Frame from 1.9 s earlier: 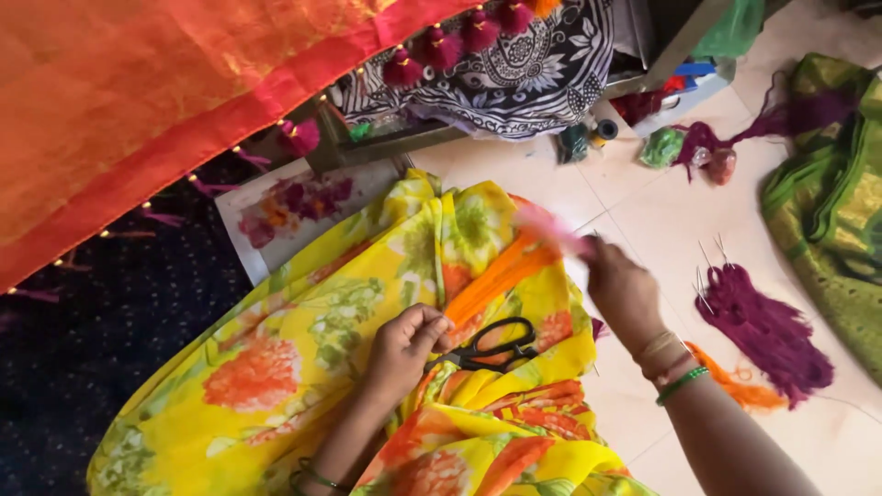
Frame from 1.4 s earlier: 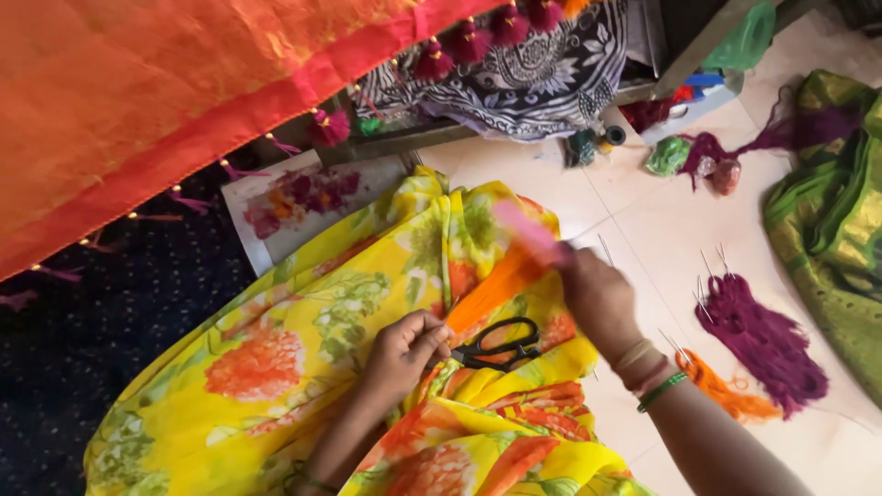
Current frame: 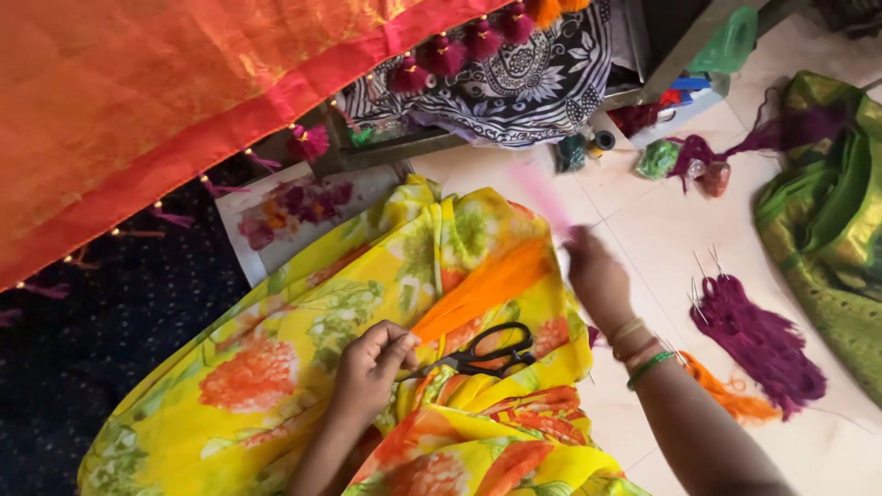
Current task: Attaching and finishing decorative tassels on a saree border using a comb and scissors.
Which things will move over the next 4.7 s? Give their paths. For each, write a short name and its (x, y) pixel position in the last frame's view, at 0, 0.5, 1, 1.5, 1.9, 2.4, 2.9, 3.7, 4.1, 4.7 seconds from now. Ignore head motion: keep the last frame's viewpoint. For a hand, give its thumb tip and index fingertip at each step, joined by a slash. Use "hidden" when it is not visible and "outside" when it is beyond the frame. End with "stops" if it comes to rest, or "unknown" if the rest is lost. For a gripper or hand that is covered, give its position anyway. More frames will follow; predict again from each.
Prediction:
pink plastic comb: (546, 204) (497, 244) (548, 212) (503, 251) (476, 275) (559, 215) (521, 282) (623, 172) (512, 232) (469, 280)
orange silk thread bundle: (482, 289) (471, 297) (486, 288) (469, 293) (469, 294) (473, 293) (459, 287) (498, 269) (476, 288) (467, 295)
left hand: (410, 340)/(414, 347) (416, 341)/(420, 346) (410, 341)/(414, 348) (402, 342)/(407, 347) (403, 343)/(408, 348) (394, 342)/(399, 348) (400, 324)/(409, 326) (428, 307)/(434, 311) (417, 334)/(422, 340) (400, 354)/(405, 358)
right hand: (564, 255)/(564, 243) (554, 268)/(553, 253) (560, 269)/(567, 255) (561, 276)/(559, 258) (534, 297)/(527, 280) (574, 258)/(570, 254) (553, 310)/(490, 315) (609, 219)/(601, 222) (547, 276)/(549, 263) (528, 304)/(527, 285)

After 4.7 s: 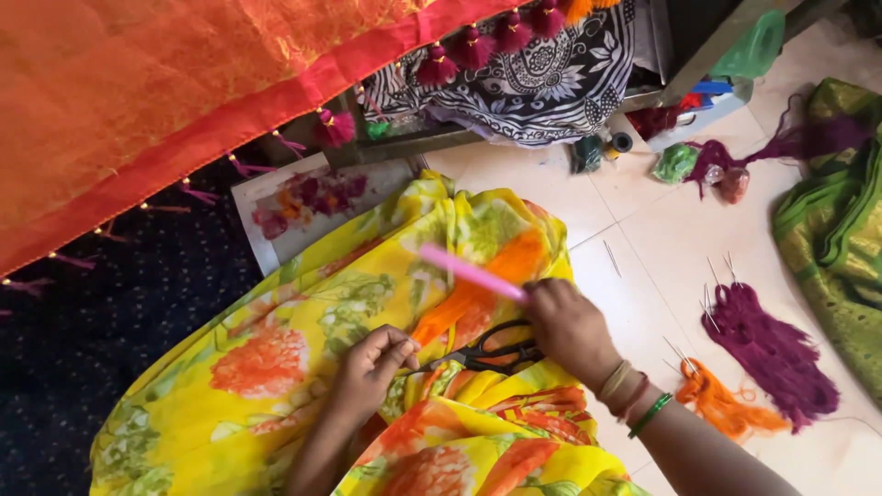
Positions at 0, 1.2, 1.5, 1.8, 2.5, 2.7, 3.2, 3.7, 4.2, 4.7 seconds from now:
pink plastic comb: (477, 276) (454, 321) stops
orange silk thread bundle: (475, 291) (396, 316) (394, 280) (495, 184) (512, 202) (512, 194) (456, 212) (466, 144) (468, 157) (451, 154)
left hand: (406, 347)/(411, 351) (385, 327)/(377, 320) (422, 300)/(416, 263) (408, 268)/(402, 266) (375, 139)/(380, 96) (405, 132)/(405, 118) (408, 150)/(408, 143) (439, 176)/(439, 167) (434, 178)/(434, 173) (430, 180)/(429, 175)
right hand: (537, 302)/(537, 283) (420, 324)/(400, 300) (407, 272)/(396, 260) outside/(686, 19) (606, 125)/(602, 114) (591, 131)/(584, 126) (490, 150)/(476, 135) (493, 139)/(466, 121) (486, 140)/(463, 126) (483, 139)/(457, 128)

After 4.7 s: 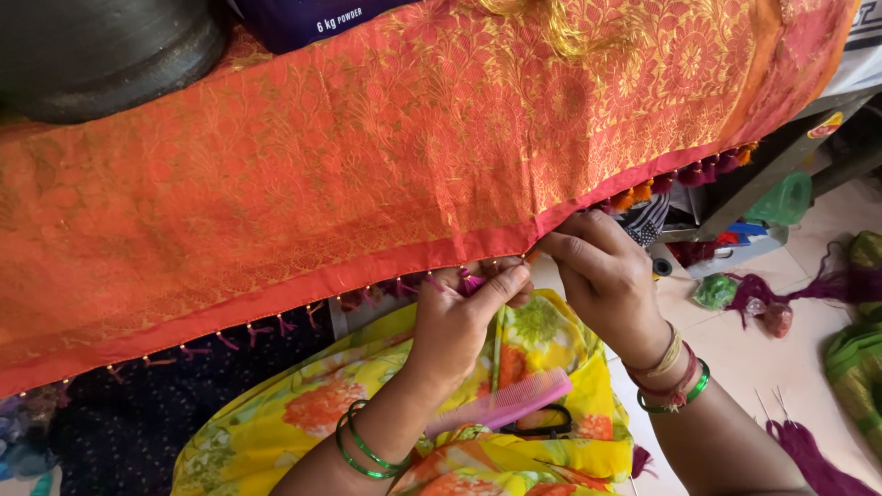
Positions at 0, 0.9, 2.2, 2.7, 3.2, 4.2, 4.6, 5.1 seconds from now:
orange silk thread bundle: (535, 256) (534, 260) hidden (539, 290) (539, 302) (569, 259) (553, 284) (560, 268)
left hand: (517, 273)/(517, 269) (524, 275)/(523, 279) (529, 278)/(529, 271) (553, 246)/(580, 249) (547, 244)/(555, 234) (557, 262)/(566, 259) (541, 249)/(554, 245) (543, 279)/(550, 281)
right hand: (559, 248)/(543, 239) (562, 257)/(544, 245) (554, 280)/(534, 267) (601, 266)/(598, 262) (608, 256)/(617, 257) (608, 217)/(621, 212) (627, 235)/(645, 225) (620, 248)/(635, 239)

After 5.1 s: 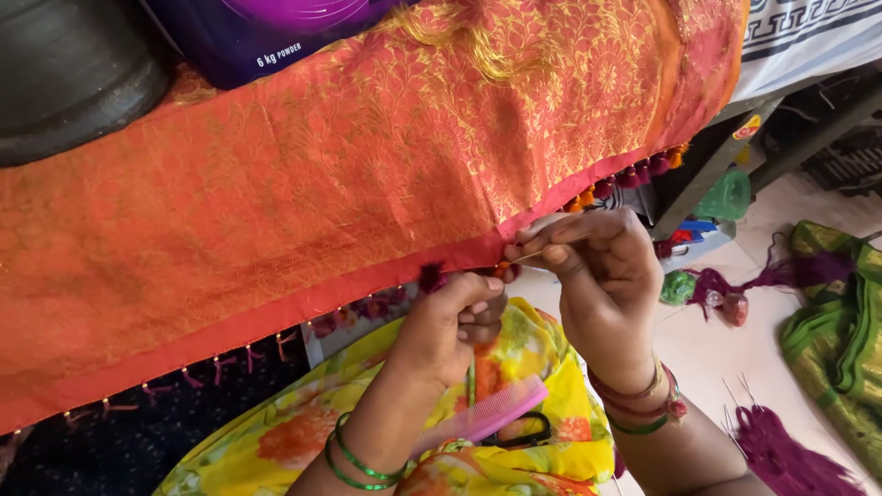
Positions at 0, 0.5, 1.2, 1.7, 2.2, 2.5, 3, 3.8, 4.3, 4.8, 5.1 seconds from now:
pink plastic comb: (485, 415) (485, 415) (485, 415) (485, 415) (485, 415) (485, 415) (485, 415) (485, 415) (485, 415) (485, 415) (463, 419)
orange silk thread bundle: (503, 270) (534, 286) (644, 324) (625, 302) (630, 311) (576, 330) (475, 300) (480, 291) (469, 300) (454, 315) (444, 298)
left hand: (491, 283)/(498, 284) (504, 294)/(495, 283) (482, 284)/(467, 240) (480, 244)/(489, 241) (482, 267)/(487, 258) (461, 295)/(469, 272) (470, 295)/(485, 303) (466, 274)/(478, 276) (459, 325)/(449, 315) (452, 271)/(464, 269) (454, 259)/(468, 264)
right hand: (551, 246)/(562, 236) (637, 302)/(655, 297) unknown

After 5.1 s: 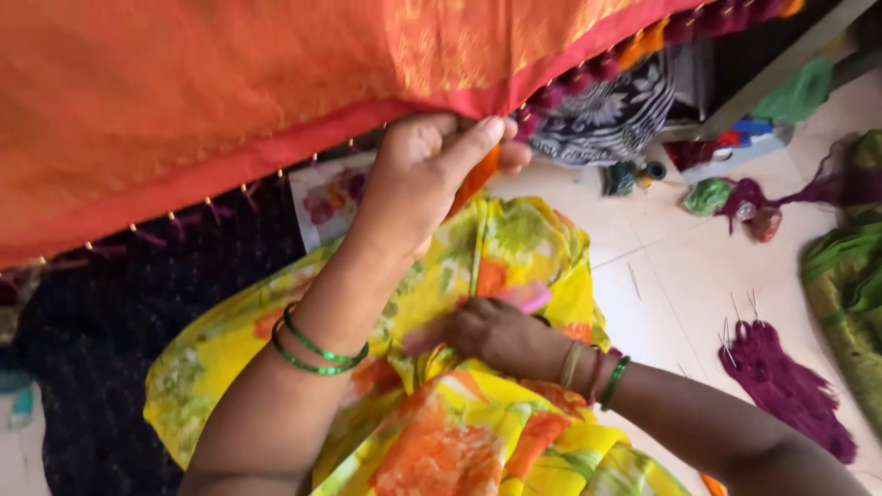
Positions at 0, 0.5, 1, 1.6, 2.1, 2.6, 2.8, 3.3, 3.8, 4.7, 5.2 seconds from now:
pink plastic comb: (482, 316) (605, 204) (657, 132) (655, 149) (661, 227) (879, 168) (778, 202) (721, 226) (732, 169) (588, 241) (526, 252)
orange silk thread bundle: (477, 176) (491, 184) (495, 161) (499, 166) (491, 187) (507, 174) (526, 190) (513, 189) (464, 182) (458, 186) (482, 164)
left hand: (496, 125)/(512, 136) (494, 122)/(518, 143) (502, 123)/(523, 141) (504, 129)/(523, 146) (494, 115)/(513, 134) (506, 139)/(528, 125) (516, 148)/(541, 125) (499, 156)/(520, 143) (474, 124)/(494, 143) (476, 129)/(500, 147) (485, 185)/(493, 187)
right hand: (472, 356)/(447, 339) (557, 250)/(530, 227) (588, 172)/(551, 154) (563, 192)/(555, 196) (631, 269)/(621, 279) outside (725, 166)/(736, 167) (663, 197)/(663, 198) (750, 199)/(734, 169) (574, 255)/(555, 234) (519, 160)/(515, 155)

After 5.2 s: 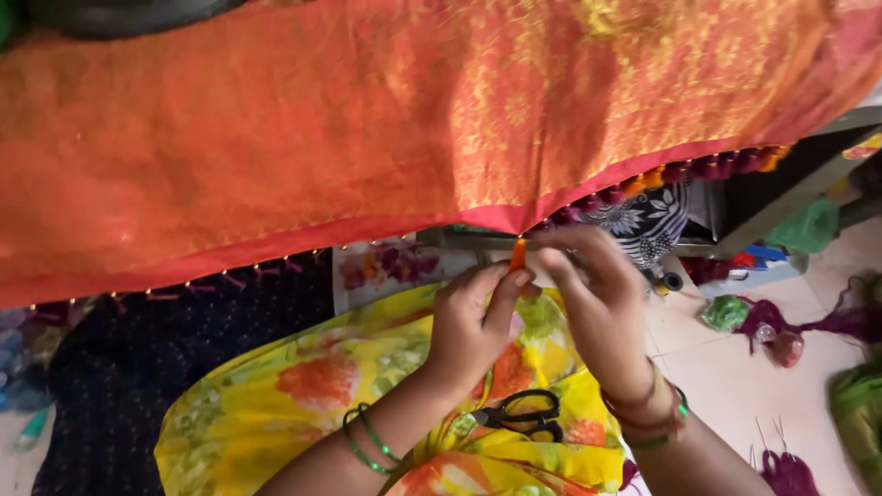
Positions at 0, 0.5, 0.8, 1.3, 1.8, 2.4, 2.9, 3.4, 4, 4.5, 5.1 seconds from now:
pink plastic comb: (538, 341) (486, 348) stops
orange silk thread bundle: (518, 256) (532, 260) (529, 250) (530, 249) (533, 307) (536, 304) (532, 248) (517, 268) (517, 312) (522, 268) (513, 270)
left hand: (520, 274)/(526, 276) (529, 242)/(539, 242) (530, 260)/(532, 258) (504, 270)/(498, 265) (539, 252)/(555, 249) (532, 246)/(542, 241) (535, 247)/(544, 243) (529, 242)/(535, 237) (529, 252)/(543, 250) (512, 244)/(529, 251) (519, 248)/(529, 255)
right hand: (551, 257)/(548, 253) (530, 271)/(520, 288) (547, 265)/(545, 253) (536, 255)/(518, 278) (549, 278)/(539, 273) (571, 279)/(571, 276) (607, 6)/(590, 1) unknown

